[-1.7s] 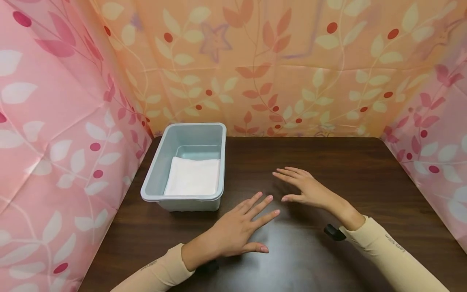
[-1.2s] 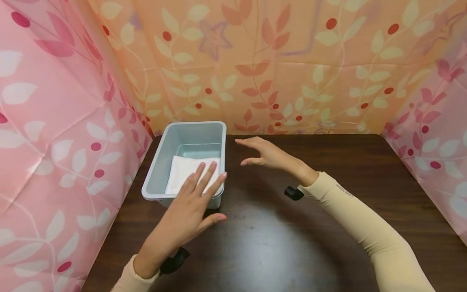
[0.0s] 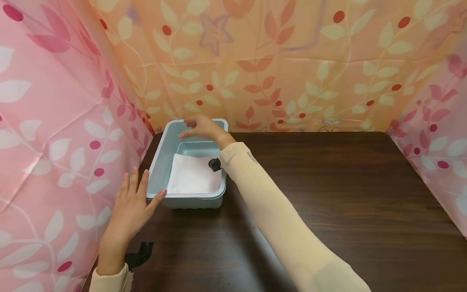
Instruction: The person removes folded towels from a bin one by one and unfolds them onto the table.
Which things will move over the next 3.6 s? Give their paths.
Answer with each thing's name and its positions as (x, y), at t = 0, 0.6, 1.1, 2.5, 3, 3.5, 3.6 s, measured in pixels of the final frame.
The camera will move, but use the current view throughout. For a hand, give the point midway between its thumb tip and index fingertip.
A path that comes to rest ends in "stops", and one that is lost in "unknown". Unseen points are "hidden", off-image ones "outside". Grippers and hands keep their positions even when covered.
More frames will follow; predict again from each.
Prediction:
white towel: (195, 174) (195, 174) (195, 174) (192, 173) (190, 171) (186, 156) (186, 152)
right hand: (179, 128) (176, 136) (176, 148) (172, 157) (168, 154) (161, 133) (163, 128)

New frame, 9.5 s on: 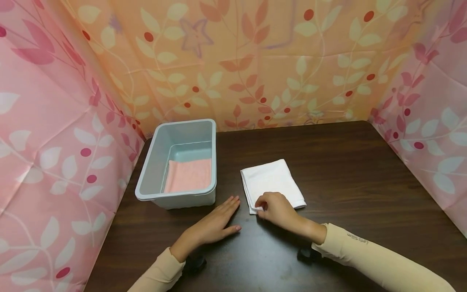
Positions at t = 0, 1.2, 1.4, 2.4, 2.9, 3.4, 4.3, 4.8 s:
white towel: (272, 185) (270, 186) (272, 184) (286, 178) stops
right hand: (257, 211) (270, 173) (286, 164) (341, 187) (343, 197) unknown

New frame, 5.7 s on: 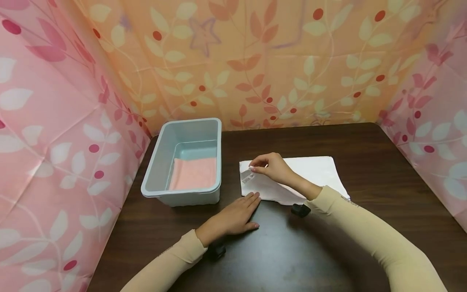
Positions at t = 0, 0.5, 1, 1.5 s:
right hand: (250, 169) (249, 152) (251, 143) (254, 148)

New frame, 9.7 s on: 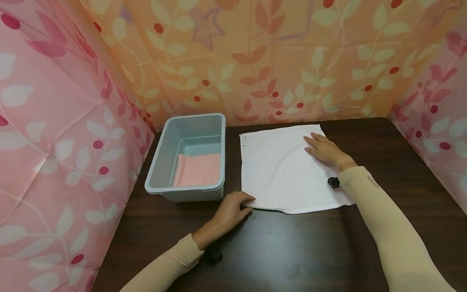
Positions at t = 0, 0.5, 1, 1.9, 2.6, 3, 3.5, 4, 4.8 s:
left hand: (253, 206) (253, 197) (252, 204) (257, 210) (267, 221) (269, 220) unknown

